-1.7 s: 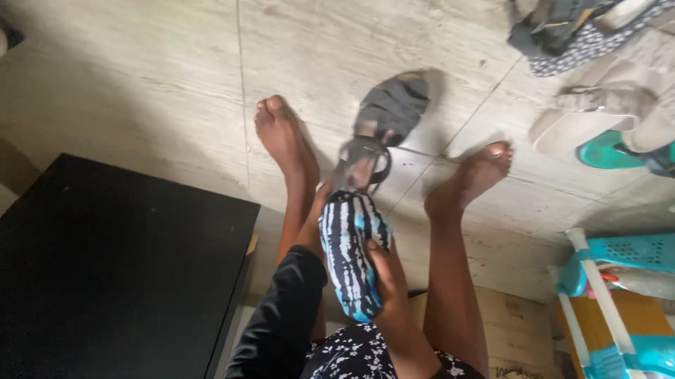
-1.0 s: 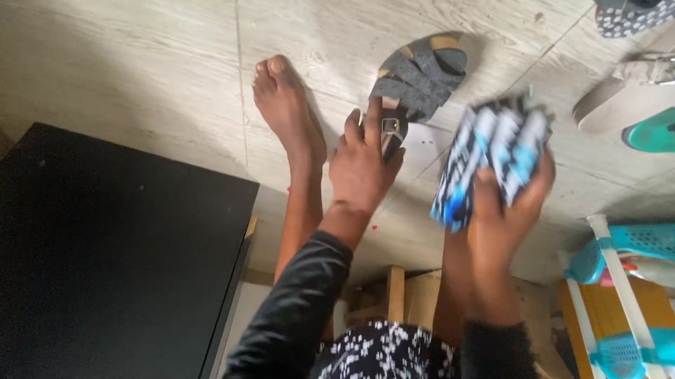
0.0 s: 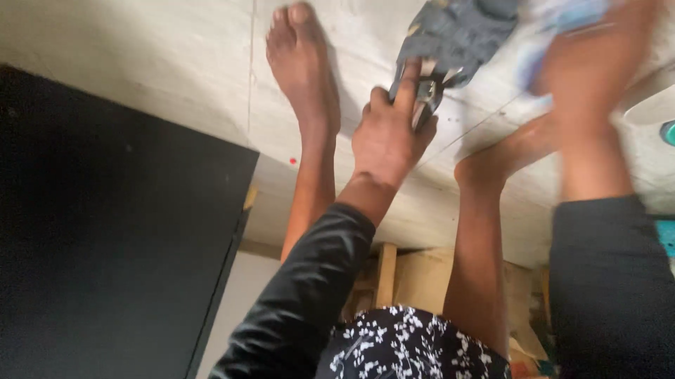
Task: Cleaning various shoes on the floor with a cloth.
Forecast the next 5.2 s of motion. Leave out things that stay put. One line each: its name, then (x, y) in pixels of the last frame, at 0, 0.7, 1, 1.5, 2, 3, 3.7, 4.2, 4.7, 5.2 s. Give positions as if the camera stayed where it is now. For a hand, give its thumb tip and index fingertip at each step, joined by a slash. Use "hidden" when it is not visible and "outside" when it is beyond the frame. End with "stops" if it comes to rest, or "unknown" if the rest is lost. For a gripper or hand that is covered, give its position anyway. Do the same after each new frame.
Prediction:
black, white and blue patterned cloth: (559, 26) (488, 26) (467, 50) (466, 59) (481, 176) (459, 227) outside outside hidden hidden
dark grey strappy high-heeled sandal: (441, 58) (435, 98) (431, 106) (433, 107) (451, 94) (418, 72) (494, 177) (494, 204) (555, 227) (669, 305)
left hand: (434, 123)/(412, 55) (364, 149)/(361, 124) (422, 149)/(394, 117) (422, 133)/(411, 134) (439, 156)/(438, 141) (427, 150)/(412, 132) (487, 279)/(484, 219) (472, 263)/(497, 237) (521, 329)/(544, 252) outside/(604, 317)
right hand: (571, 52)/(574, 31) (470, 53)/(491, 29) (478, 72)/(488, 26) (469, 84)/(493, 28) (469, 166)/(494, 138) (453, 231)/(453, 201) outside outside unknown

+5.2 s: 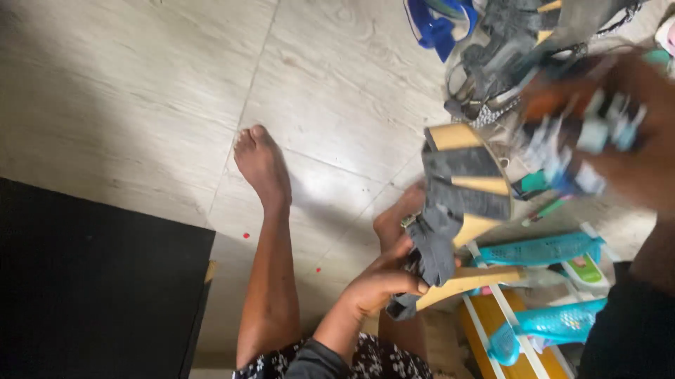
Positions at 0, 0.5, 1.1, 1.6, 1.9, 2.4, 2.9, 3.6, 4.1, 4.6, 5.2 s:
black, white and blue patterned cloth: (578, 126) (490, 137) (416, 197) (467, 200) (499, 129) (470, 148) (395, 188) (413, 197) (365, 195) (500, 181) (479, 183)
dark grey strappy high-heeled sandal: (454, 216) (399, 242) (388, 239) (378, 223) (379, 224) (364, 218) (339, 184) (349, 191) (313, 173) (325, 179) (327, 175)
left hand: (421, 287)/(439, 235) (415, 286)/(424, 267) (409, 279)/(419, 262) (402, 268)/(409, 252) (407, 272)/(415, 256) (395, 254)/(396, 237) (362, 223)/(335, 195) (344, 210)/(361, 196) (325, 201)/(322, 205) (324, 198)/(325, 193) (315, 194)/(333, 191)
right hand: (555, 144)/(560, 87) (490, 178)/(485, 137) (444, 226)/(406, 182) (489, 247)/(464, 195) (518, 159)/(496, 134) (473, 177)/(458, 137) (387, 180)/(383, 152) (407, 181)/(405, 157) (382, 223)/(366, 177) (480, 206)/(482, 172) (476, 205)/(494, 166)

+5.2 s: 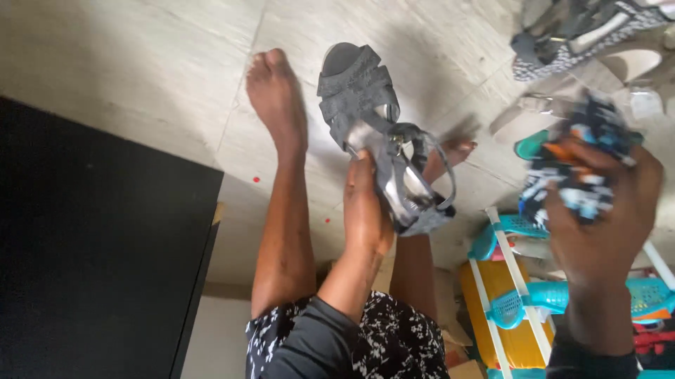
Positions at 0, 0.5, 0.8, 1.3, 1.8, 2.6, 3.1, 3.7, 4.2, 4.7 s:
black, white and blue patterned cloth: (575, 168) (416, 158) (409, 190) (474, 204) (522, 176) (393, 159) (401, 102) (508, 246) (454, 288) (480, 249)
dark grey strappy high-heeled sandal: (378, 137) (399, 124) (409, 121) (402, 139) (380, 144) (426, 194) (429, 197) (373, 215) (378, 195) (361, 149)
left hand: (363, 156)/(378, 156) (380, 165)/(378, 144) (376, 162)/(383, 145) (367, 162)/(392, 150) (366, 159)/(375, 153) (406, 183)/(406, 174) (405, 191)/(423, 191) (364, 237)/(366, 216) (292, 203)/(286, 191) (279, 180)/(268, 173)
right hand: (562, 193)/(602, 151) (442, 177)/(411, 137) (448, 210)/(405, 184) (516, 232)/(480, 197) (534, 225)/(507, 168) (441, 159)/(402, 139) (453, 128)/(407, 89) (493, 216)/(501, 160) (447, 274)/(439, 225) (473, 210)/(476, 194)

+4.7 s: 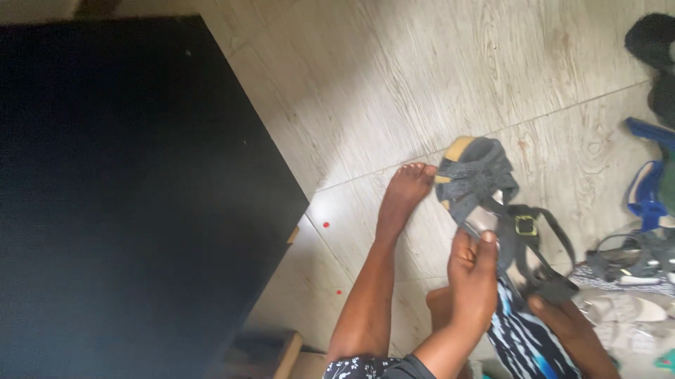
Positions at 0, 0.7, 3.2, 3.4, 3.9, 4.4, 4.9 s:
black, white and blue patterned cloth: (522, 337) (518, 362) outside hidden hidden hidden hidden
dark grey strappy high-heeled sandal: (496, 211) (562, 190) hidden hidden hidden hidden hidden
left hand: (451, 193)/(448, 183) (491, 228)/(496, 242) unknown
right hand: (538, 302)/(533, 295) (536, 280)/(528, 267) unknown

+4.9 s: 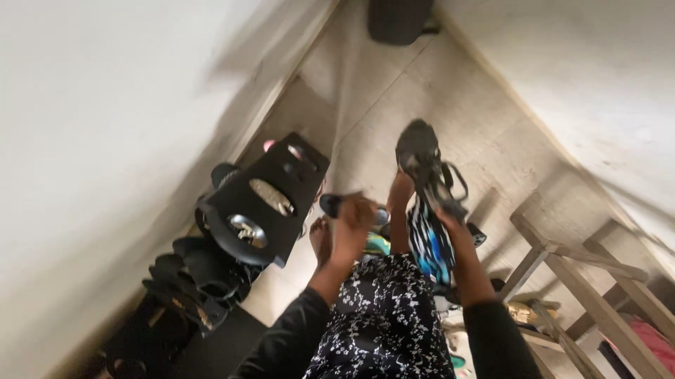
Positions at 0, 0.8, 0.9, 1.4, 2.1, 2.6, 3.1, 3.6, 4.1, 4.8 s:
black, white and blue patterned cloth: (430, 242) (339, 201) (334, 207) (335, 222) (369, 215) (440, 231) (347, 272) (359, 314) (343, 306) (355, 298)
dark grey strappy high-heeled sandal: (428, 168) (309, 150) (303, 155) (298, 171) (313, 129) (313, 129) hidden hidden hidden hidden
dark grey strappy high-heeled sandal: hidden hidden hidden hidden hidden (421, 296) (421, 296) (421, 296) (421, 296) (420, 276)
left hand: (367, 205)/(367, 206) (367, 287)/(368, 279) (364, 284)/(364, 276) (356, 297)/(357, 289) (347, 293)/(348, 284) (330, 248)/(333, 249) (390, 260)/(384, 259) (328, 277)/(323, 268) (389, 283)/(379, 295) (355, 297)/(356, 297)
right hand: (439, 212)/(437, 213) (330, 181)/(334, 171) (323, 185)/(332, 165) (319, 204)/(330, 185) (358, 198)/(369, 174) (457, 215)/(472, 208) (351, 270)/(358, 271) (373, 309)/(374, 305) (353, 299)/(368, 298) (364, 292)/(372, 295)

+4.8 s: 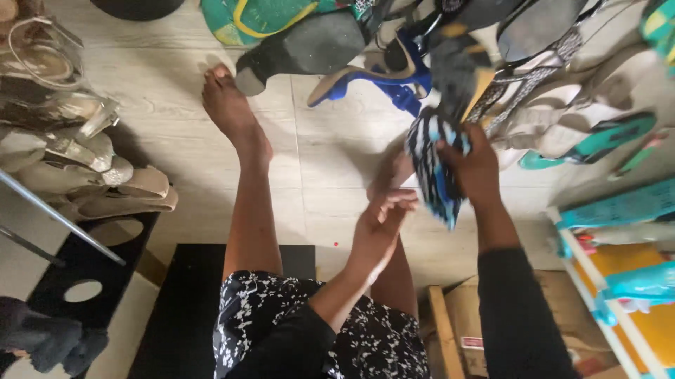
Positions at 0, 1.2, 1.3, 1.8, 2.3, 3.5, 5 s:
black, white and blue patterned cloth: (435, 163) (451, 224) (407, 200) (475, 138) (414, 216) (393, 227) (394, 215)
dark grey strappy high-heeled sandal: (459, 82) (285, 162) (297, 163) (326, 156) (317, 144) (414, 118) (406, 96)
left hand: (407, 208)/(414, 196) (346, 178)/(336, 162) (340, 178)/(331, 163) (335, 178)/(331, 167) (333, 174)/(327, 160) (374, 180)/(368, 170) (340, 148)/(350, 143)
right hand: (437, 145)/(458, 128) (464, 208)/(482, 181) (422, 195)/(445, 162) (470, 157)/(477, 118) (416, 206)/(415, 159) (400, 217)/(399, 192) (376, 195)/(384, 166)

